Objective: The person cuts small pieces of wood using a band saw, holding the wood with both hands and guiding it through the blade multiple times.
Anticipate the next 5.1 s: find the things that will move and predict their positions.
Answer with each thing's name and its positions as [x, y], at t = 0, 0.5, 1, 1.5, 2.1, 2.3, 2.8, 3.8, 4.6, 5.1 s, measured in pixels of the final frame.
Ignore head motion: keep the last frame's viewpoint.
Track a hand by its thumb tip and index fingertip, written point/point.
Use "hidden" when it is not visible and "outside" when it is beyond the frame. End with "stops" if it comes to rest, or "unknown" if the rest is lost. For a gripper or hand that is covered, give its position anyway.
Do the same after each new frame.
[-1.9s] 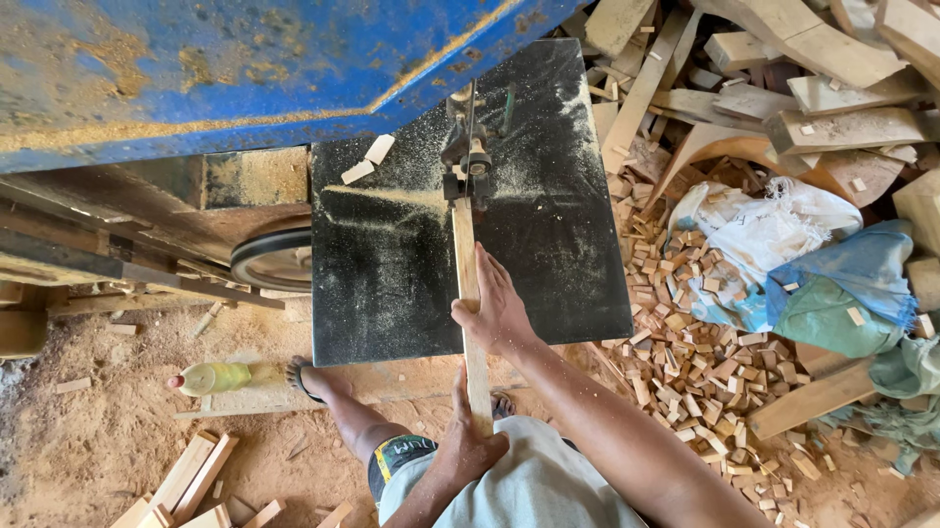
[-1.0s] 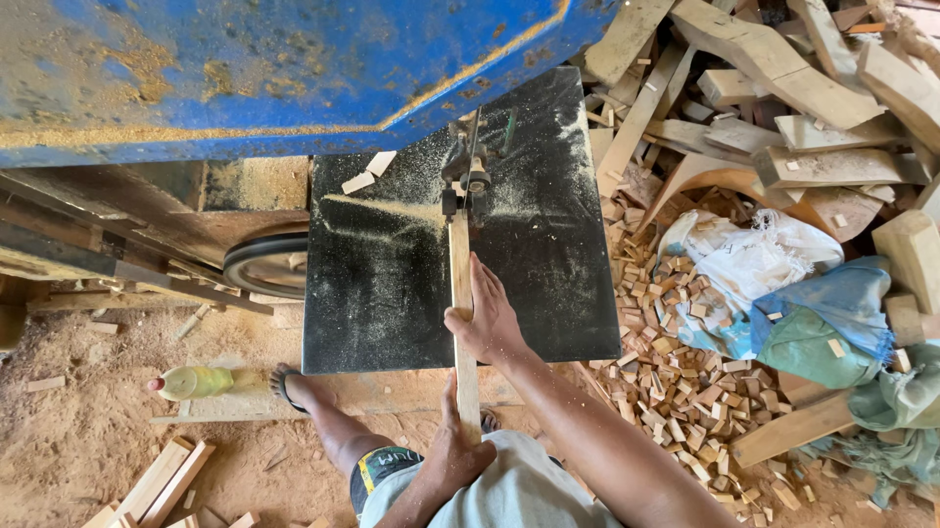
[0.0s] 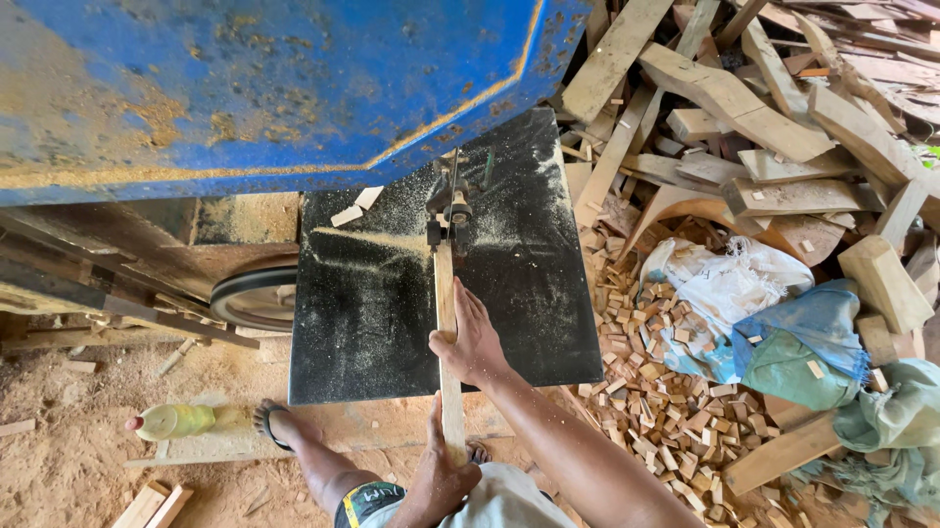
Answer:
long pale wooden strip: [448, 352] [449, 370] [453, 364] [455, 359] [457, 357] [457, 356] [457, 355] [457, 354] [358, 332] [336, 287]
left hand: [470, 465]/[433, 393] [455, 493]/[430, 419] [463, 483]/[439, 403] [465, 477]/[435, 400] [473, 475]/[437, 401] [475, 473]/[439, 400] [476, 469]/[439, 396] [476, 458]/[437, 393] [284, 373]/[300, 343] [384, 293]/[389, 277]
right hand: [440, 334]/[463, 278] [436, 354]/[472, 303] [443, 345]/[475, 293] [443, 342]/[475, 290] [446, 337]/[476, 286] [446, 337]/[476, 286] [445, 335]/[475, 282] [445, 333]/[473, 280] [517, 339]/[534, 307] [520, 338]/[529, 315]

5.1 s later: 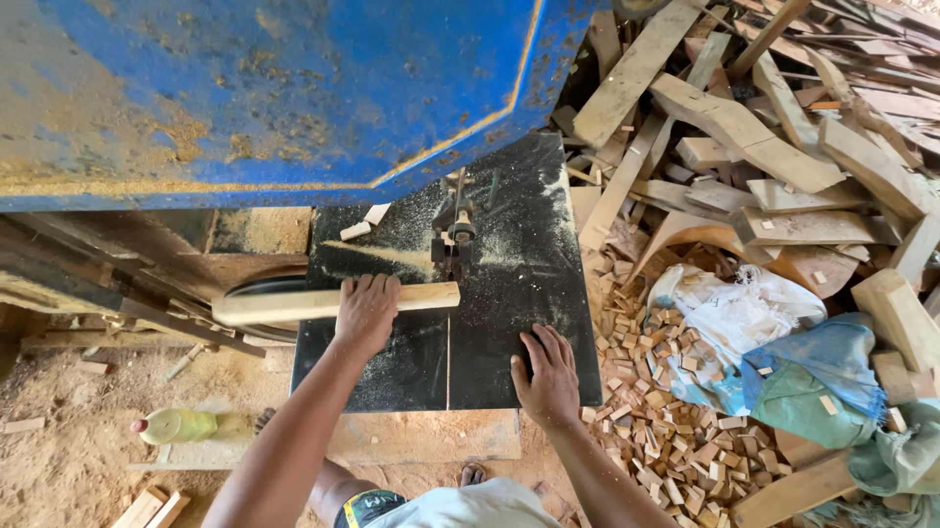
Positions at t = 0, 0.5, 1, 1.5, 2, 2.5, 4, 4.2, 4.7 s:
long pale wooden strip: [338, 302] [345, 268] [346, 264] [347, 262] [347, 258] [348, 258] [560, 372] [560, 352] [551, 293]
left hand: [384, 309]/[390, 294] [403, 287]/[401, 270] [406, 281]/[404, 263] [405, 280]/[402, 263] [405, 278]/[402, 261] [407, 278]/[405, 258] [442, 360]/[441, 345] [440, 331]/[436, 316] [446, 290]/[442, 284]
right hand: [516, 357]/[526, 335] [516, 355]/[525, 332] [516, 355]/[525, 331] [516, 355]/[525, 331] [516, 354]/[525, 330] [517, 353]/[526, 330] [513, 359]/[513, 321] [509, 345]/[507, 311] [510, 299]/[500, 272]

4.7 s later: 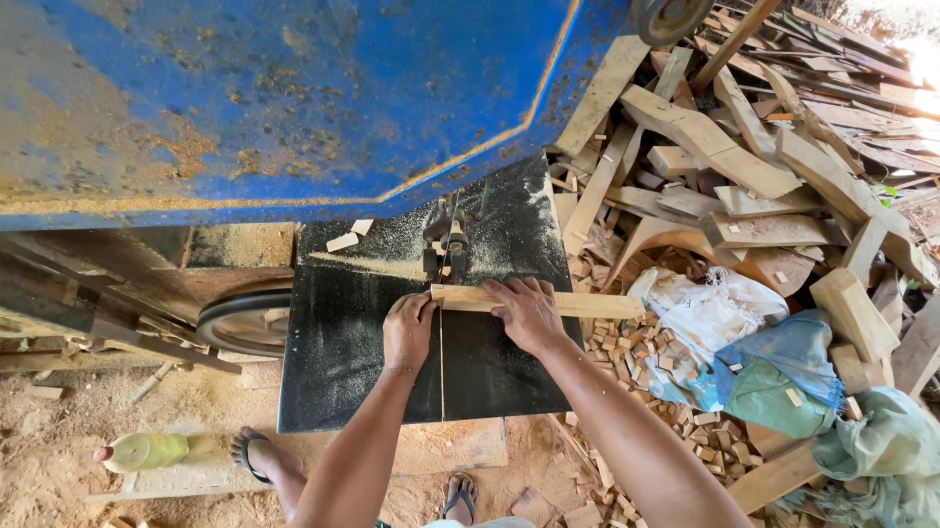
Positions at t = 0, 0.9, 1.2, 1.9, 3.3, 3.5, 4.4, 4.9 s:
long pale wooden strip: [538, 302] [536, 295] [535, 292] [534, 292] [479, 442] [459, 421] [410, 381] [414, 372]
left hand: [432, 301]/[428, 294] [431, 294]/[427, 287] [431, 293]/[426, 286] [430, 292]/[425, 287] [464, 444]/[456, 393] [430, 507]/[407, 452] [399, 494]/[383, 427] [401, 482]/[386, 423]
right hand: [497, 309]/[487, 282] [494, 300]/[485, 276] [493, 299]/[483, 274] [492, 299]/[483, 273] [464, 469]/[433, 474] [443, 483]/[409, 473] [392, 364]/[438, 317] [397, 356]/[441, 310]

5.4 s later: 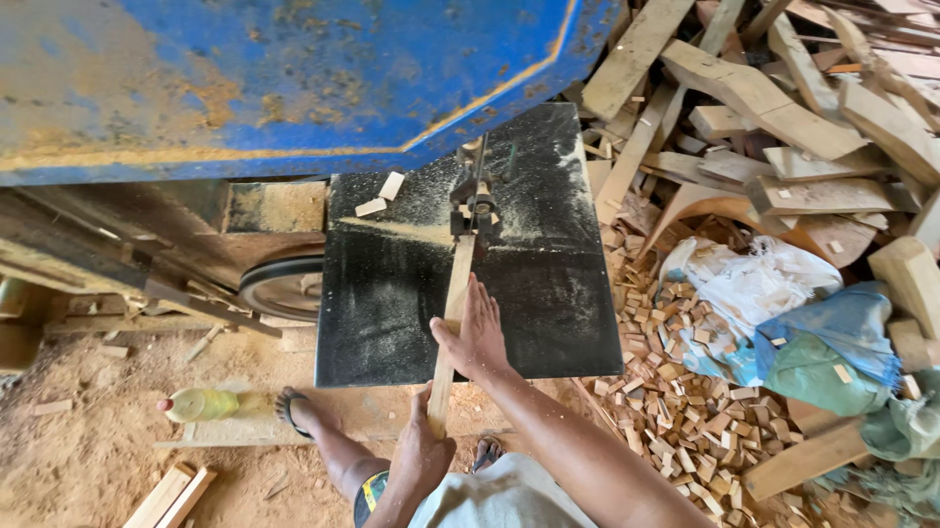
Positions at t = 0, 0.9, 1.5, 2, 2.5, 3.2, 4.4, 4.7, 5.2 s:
long pale wooden strip: [451, 336] [456, 331] [456, 331] [456, 329] [465, 344] [467, 341] [469, 334] stops
left hand: [442, 441]/[426, 382] [450, 440]/[432, 373] [452, 436]/[433, 368] [453, 438]/[433, 371] [467, 453]/[446, 386] [468, 447]/[447, 381] [481, 440]/[451, 376] stops
right hand: [434, 320]/[476, 276] [443, 317]/[478, 270] [443, 317]/[479, 268] [443, 315]/[479, 268] [452, 332]/[489, 281] [456, 325]/[489, 276] stops

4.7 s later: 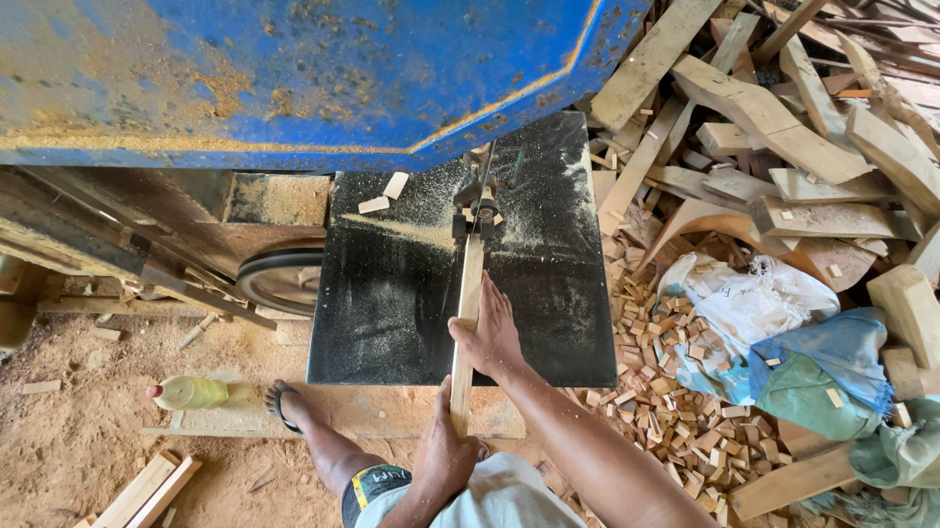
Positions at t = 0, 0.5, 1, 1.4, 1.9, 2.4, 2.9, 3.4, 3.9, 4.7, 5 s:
long pale wooden strip: [466, 334] [464, 334] [464, 336] [459, 339] [443, 383] [446, 379] [360, 278] [370, 236] [371, 223] stops
left hand: [469, 443]/[444, 376] [464, 442]/[442, 374] [464, 441]/[443, 372] [451, 451]/[431, 383] [431, 467]/[394, 405] [432, 413]/[411, 363] [387, 293]/[405, 267] [414, 256]/[419, 233] [417, 248]/[421, 224] stops
right hand: [455, 320]/[489, 271] [453, 318]/[488, 269] [453, 318]/[488, 269] [445, 323]/[486, 277] [437, 421]/[444, 361] [449, 425]/[455, 352] [544, 334]/[558, 308] [546, 326]/[558, 302] stops

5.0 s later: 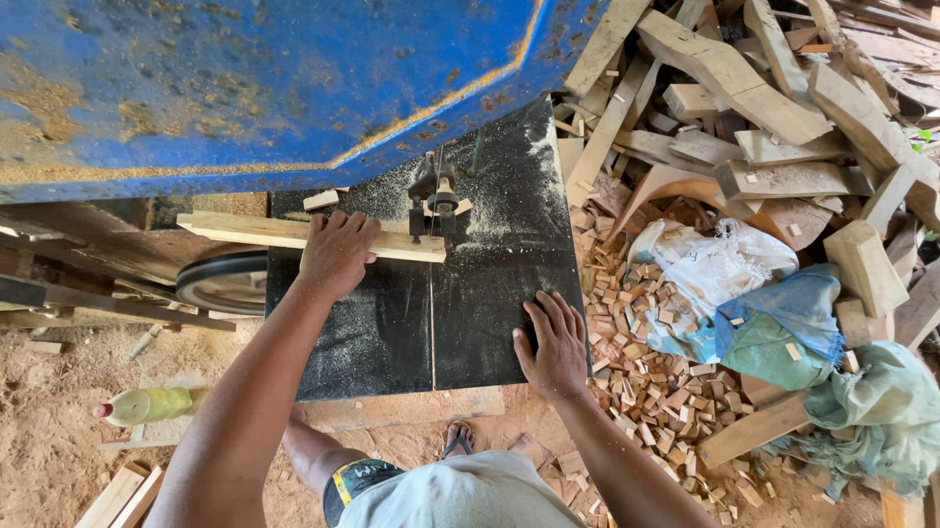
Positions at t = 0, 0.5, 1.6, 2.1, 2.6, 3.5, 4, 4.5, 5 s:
long pale wooden strip: [313, 236] [312, 235] [355, 349] [518, 369] [630, 273] [548, 334] [542, 286] [537, 277] [536, 275]
left hand: [369, 252]/[372, 228] [371, 251]/[373, 227] [414, 343]/[408, 328] [526, 380]/[481, 350] [418, 475]/[414, 443] [425, 320]/[419, 306] [424, 272]/[420, 268] [418, 261]/[417, 258] [419, 260]/[415, 257]
right hand: [519, 330]/[530, 300] [518, 329]/[531, 299] [521, 334]/[531, 306] [506, 396]/[524, 347] [611, 326]/[629, 280] [496, 335]/[498, 298] [490, 289]/[491, 257] [485, 278]/[486, 246] [485, 277]/[486, 244]

